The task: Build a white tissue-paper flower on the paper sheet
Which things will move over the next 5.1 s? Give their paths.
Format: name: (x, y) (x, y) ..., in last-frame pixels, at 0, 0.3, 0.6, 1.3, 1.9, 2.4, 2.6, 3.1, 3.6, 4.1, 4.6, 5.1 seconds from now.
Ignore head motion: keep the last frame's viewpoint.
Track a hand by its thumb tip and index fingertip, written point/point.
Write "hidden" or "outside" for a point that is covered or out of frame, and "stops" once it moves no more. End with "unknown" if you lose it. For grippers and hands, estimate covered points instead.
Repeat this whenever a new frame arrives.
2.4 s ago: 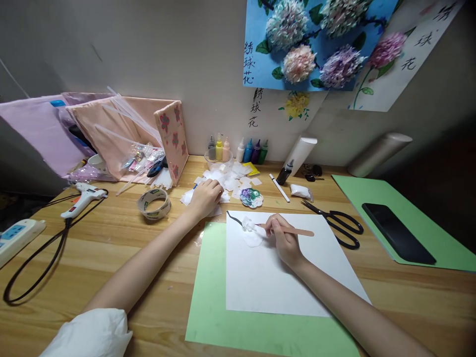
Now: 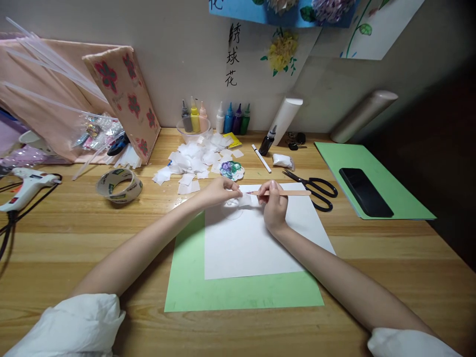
pinkish-tan craft tweezers: (280, 193) (264, 191) (260, 192) (256, 194) (256, 194) (257, 194) (255, 195) (266, 189) (266, 191) (266, 191) (265, 193) (263, 195)
white tissue-paper square: (244, 200) (238, 201) (236, 202) (233, 199) hidden hidden hidden hidden hidden hidden hidden hidden
white tissue-paper square: hidden hidden hidden hidden hidden hidden hidden hidden hidden (208, 177) (204, 162) (238, 193)
left hand: (242, 194)/(239, 198) (235, 194)/(233, 197) (235, 193)/(234, 195) (229, 186)/(235, 189) (229, 185)/(234, 189) (229, 185)/(233, 190) (229, 185)/(234, 190) (228, 184)/(233, 189) (201, 177)/(199, 177) (206, 172)/(203, 174) (203, 157)/(203, 160) (244, 187)/(236, 193)
right hand: (274, 180)/(262, 195) (257, 182)/(250, 197) (251, 186)/(246, 200) (246, 187)/(243, 201) (245, 188)/(241, 202) (246, 188)/(243, 202) (244, 189)/(241, 202) (257, 181)/(250, 195) (258, 182)/(250, 196) (258, 182)/(250, 195) (254, 183)/(243, 187) (245, 189)/(257, 188)

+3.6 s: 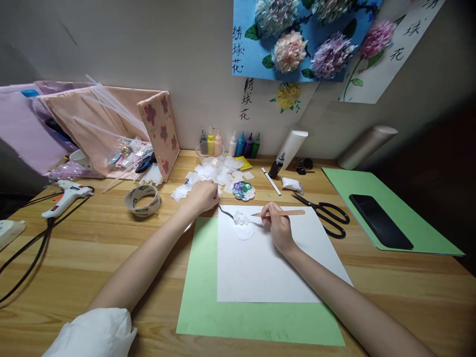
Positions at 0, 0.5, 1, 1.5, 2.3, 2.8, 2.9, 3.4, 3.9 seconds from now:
pinkish-tan craft tweezers: (279, 213) (278, 213) (278, 214) (276, 216) (288, 223) (281, 224) (280, 223) (275, 223) (273, 217)
white tissue-paper square: hidden (222, 196) (221, 182) (252, 213) (258, 216) (255, 220) (255, 220) (250, 218) (247, 218)
left hand: (216, 195)/(214, 196) (221, 191)/(218, 193) (220, 178)/(220, 181) (258, 208)/(250, 213) (253, 218)/(255, 214) (252, 216)/(254, 213) (251, 216)/(254, 213) (240, 195)/(244, 198) (234, 195)/(238, 199)
right hand: (271, 204)/(263, 217) (271, 204)/(263, 216) (267, 204)/(257, 208) (258, 210)/(269, 209) (286, 208)/(265, 217) (274, 209)/(268, 229) (273, 209)/(267, 229) (266, 210)/(263, 229) (266, 204)/(263, 224)

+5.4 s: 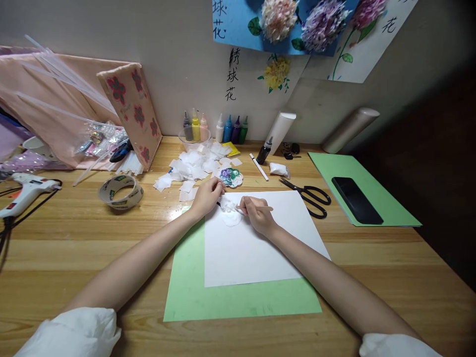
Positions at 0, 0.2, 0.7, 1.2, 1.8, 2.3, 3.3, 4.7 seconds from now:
pinkish-tan craft tweezers: (254, 208) (257, 209) (265, 206) (266, 205) (278, 205) (273, 210) (269, 201) (266, 202)
left hand: (221, 185)/(225, 190) (220, 185)/(225, 190) (216, 176)/(221, 181) (213, 184)/(211, 184) (242, 201)/(238, 203) (241, 210)/(240, 206) (242, 209)/(241, 210) (235, 204)/(234, 206)
right hand: (246, 196)/(247, 215) (249, 197)/(248, 216) (260, 192)/(255, 212) (262, 191)/(255, 211) (280, 190)/(266, 208) (269, 195)/(263, 218) (254, 211)/(262, 201) (264, 187)/(258, 211)

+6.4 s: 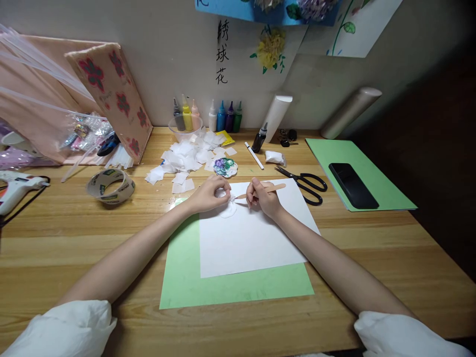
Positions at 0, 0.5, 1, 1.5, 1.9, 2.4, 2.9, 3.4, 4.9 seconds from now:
pinkish-tan craft tweezers: (260, 191) (254, 201) (255, 194) (263, 187) (263, 186) (262, 187) (263, 186) (263, 202) (240, 207)
white tissue-paper square: hidden hidden hidden hidden (186, 186) (184, 186) (186, 188) (220, 201) (220, 202)
left hand: (229, 196)/(228, 198) (229, 196)/(228, 197) (228, 196)/(229, 198) (217, 170)/(219, 176) (179, 181)/(185, 174) (173, 182)/(176, 185) (190, 174)/(189, 177) (212, 202)/(213, 202) (215, 195)/(212, 199)
right hand: (252, 180)/(249, 202) (244, 193)/(245, 211) (243, 185)/(243, 203) (266, 170)/(254, 194) (263, 170)/(254, 193) (263, 171)/(253, 194) (263, 171)/(253, 194) (258, 190)/(250, 208) (231, 199)/(232, 212)

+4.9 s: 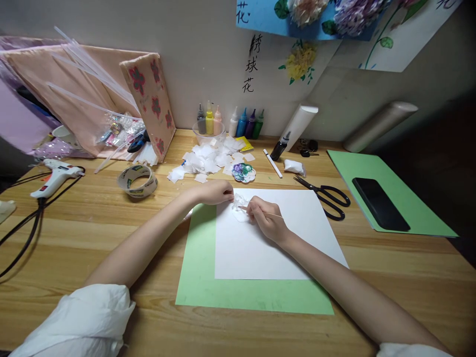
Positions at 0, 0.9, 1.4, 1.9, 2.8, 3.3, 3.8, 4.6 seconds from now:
pinkish-tan craft tweezers: (260, 212) (266, 224) (262, 229) (267, 222) (276, 216) (285, 207) (272, 222) (263, 204)
white tissue-paper square: hidden hidden hidden hidden (210, 187) (246, 204) (247, 209) (243, 204)
left hand: (234, 198)/(230, 202) (233, 198)/(230, 201) (233, 198)/(230, 201) (234, 197)/(230, 202) (207, 182)/(207, 183) (245, 196)/(242, 197) (248, 201)/(246, 203) (238, 182)/(233, 193)
right hand: (251, 203)/(251, 216) (256, 221)/(249, 220) (252, 227)/(246, 223) (262, 226)/(250, 215) (271, 212)/(263, 207) (283, 202)/(280, 198) (267, 215)/(262, 221) (259, 195)/(259, 208)

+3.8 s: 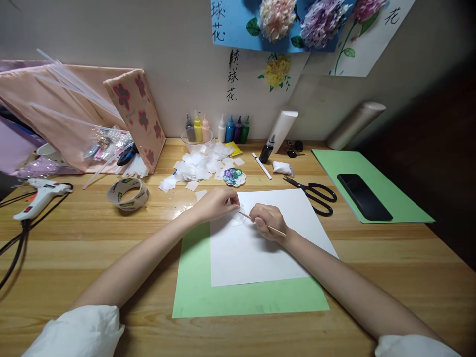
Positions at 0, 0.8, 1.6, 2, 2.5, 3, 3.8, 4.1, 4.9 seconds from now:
pinkish-tan craft tweezers: (263, 224) (253, 208) (257, 207) (257, 209) (266, 209) stops
left hand: (239, 205)/(238, 207) (229, 187)/(225, 198) (229, 188)/(225, 199) (229, 188)/(225, 199) (192, 190)/(189, 189) (188, 185)/(190, 188) (197, 182)/(194, 179) (199, 183)/(198, 176) (182, 174)/(188, 168)
right hand: (257, 218)/(253, 224) (249, 198)/(250, 211) (250, 196)/(249, 210) (250, 198)/(249, 211) (261, 198)/(256, 209) (260, 198)/(254, 208) (260, 199)/(254, 211) stops

